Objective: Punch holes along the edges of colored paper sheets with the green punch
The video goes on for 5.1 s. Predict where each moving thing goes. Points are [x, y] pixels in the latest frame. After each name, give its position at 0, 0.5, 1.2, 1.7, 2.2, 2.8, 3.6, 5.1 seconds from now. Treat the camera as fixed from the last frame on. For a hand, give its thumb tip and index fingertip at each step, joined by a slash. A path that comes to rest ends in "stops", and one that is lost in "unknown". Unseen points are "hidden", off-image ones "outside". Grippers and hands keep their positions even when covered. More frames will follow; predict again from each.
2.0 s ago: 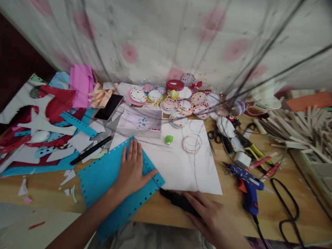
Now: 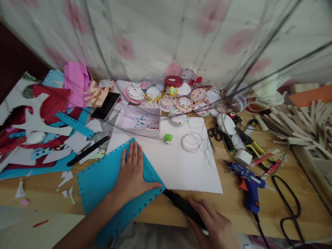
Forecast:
black utility knife: [185, 206] [186, 205] [187, 206] [187, 206] [188, 206] [186, 205] [190, 202] [191, 196]
right hand: [192, 215]/[188, 202] [194, 214]/[188, 202] [194, 215]/[189, 202] [194, 216]/[189, 203] [197, 215]/[191, 203] [194, 215]/[189, 201] [199, 210]/[195, 199] [196, 203]/[191, 194]

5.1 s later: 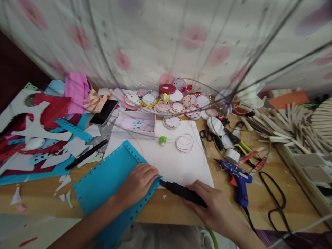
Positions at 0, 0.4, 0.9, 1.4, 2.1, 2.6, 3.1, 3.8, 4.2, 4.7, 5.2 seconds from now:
black utility knife: [185, 193] [183, 192] [182, 193] [181, 192] [181, 194] [179, 193] [180, 195] [180, 193] [179, 196] [179, 194] [175, 189]
left hand: [158, 175]/[160, 176] [157, 179]/[157, 182] [158, 178]/[138, 151] unknown
right hand: [190, 199]/[185, 191] [186, 197]/[182, 189] [185, 198]/[182, 190] [185, 196]/[181, 188] [184, 199]/[180, 190] [184, 197]/[178, 188] [183, 198]/[179, 189] [182, 196]/[177, 188] [181, 200]/[177, 191] [182, 199]/[178, 189] [179, 194]/[174, 185]

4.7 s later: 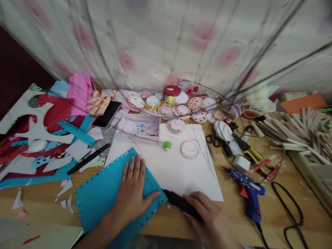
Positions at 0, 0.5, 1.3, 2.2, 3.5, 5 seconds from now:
blue paper sheet with punched edges: hidden hidden [113, 198] [110, 192] [137, 197] hidden
black utility knife: [185, 205] [181, 200] [156, 174] [138, 154] [257, 189] [226, 166]
shallow white box of paper dots: [139, 127] [139, 127] [139, 127] [139, 127] [139, 127] [129, 138]
right hand: [188, 211]/[184, 200] [185, 204]/[180, 195] [166, 180]/[164, 174] [152, 163]/[151, 156] [208, 182]/[208, 173] unknown

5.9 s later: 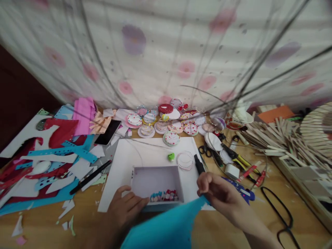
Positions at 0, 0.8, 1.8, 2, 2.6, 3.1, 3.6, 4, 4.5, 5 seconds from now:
blue paper sheet with punched edges: [166, 228] [159, 235] [135, 220] [141, 227] [142, 226] [142, 229] [142, 228] [143, 228] [143, 227] [141, 230]
small green hole punch: [171, 157] [171, 158] [172, 185] [169, 191] [167, 189] [163, 194] [162, 193] [163, 192] stops
left hand: [141, 202]/[150, 201] [134, 217]/[134, 228] [147, 182]/[144, 190] [152, 190]/[150, 199] [152, 192]/[144, 206] [153, 197]/[147, 210] [153, 194]/[146, 208] [153, 192]/[148, 206] [153, 190]/[148, 205] [167, 207]/[165, 185]
right hand: [204, 193]/[207, 193] [174, 161]/[170, 157] [170, 193]/[173, 189] [169, 200]/[170, 196] [168, 197]/[169, 195] [166, 207]/[164, 200] [160, 204]/[158, 198] [154, 206]/[158, 195] [155, 207]/[162, 194] [158, 201]/[160, 193]

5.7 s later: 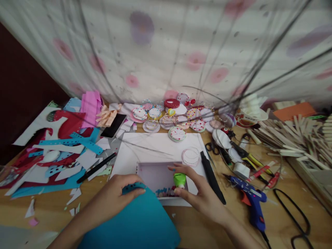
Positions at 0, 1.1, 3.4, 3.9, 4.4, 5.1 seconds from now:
blue paper sheet with punched edges: [132, 223] hidden [105, 111] stops
blue punched paper strip: [59, 142] [59, 142] [59, 142] [60, 179] outside outside
small green hole punch: [179, 181] [181, 194] [180, 171] [179, 165] stops
red paper sheet with punched edges: [71, 124] hidden hidden hidden [101, 147] [204, 188]
right hand: [174, 189]/[172, 173] [177, 195]/[177, 186] [178, 178]/[180, 168] [183, 178]/[186, 169] [187, 191]/[185, 185] [219, 206]/[221, 197]

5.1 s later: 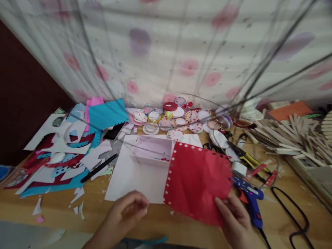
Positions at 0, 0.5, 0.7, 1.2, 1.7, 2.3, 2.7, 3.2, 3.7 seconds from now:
shallow white box of paper dots: [153, 151] [152, 151] [158, 147] stops
red paper sheet with punched edges: [198, 183] [183, 203] [177, 212] [162, 210] [159, 207] [160, 203] [162, 203] [160, 198] [163, 201]
left hand: [145, 205]/[147, 204] [146, 161]/[149, 156] [151, 155]/[153, 154] [152, 182]/[155, 178] [150, 177]/[153, 181] [148, 184]/[156, 181] [155, 199]/[158, 179] [157, 198]/[162, 177] [154, 195]/[161, 173]

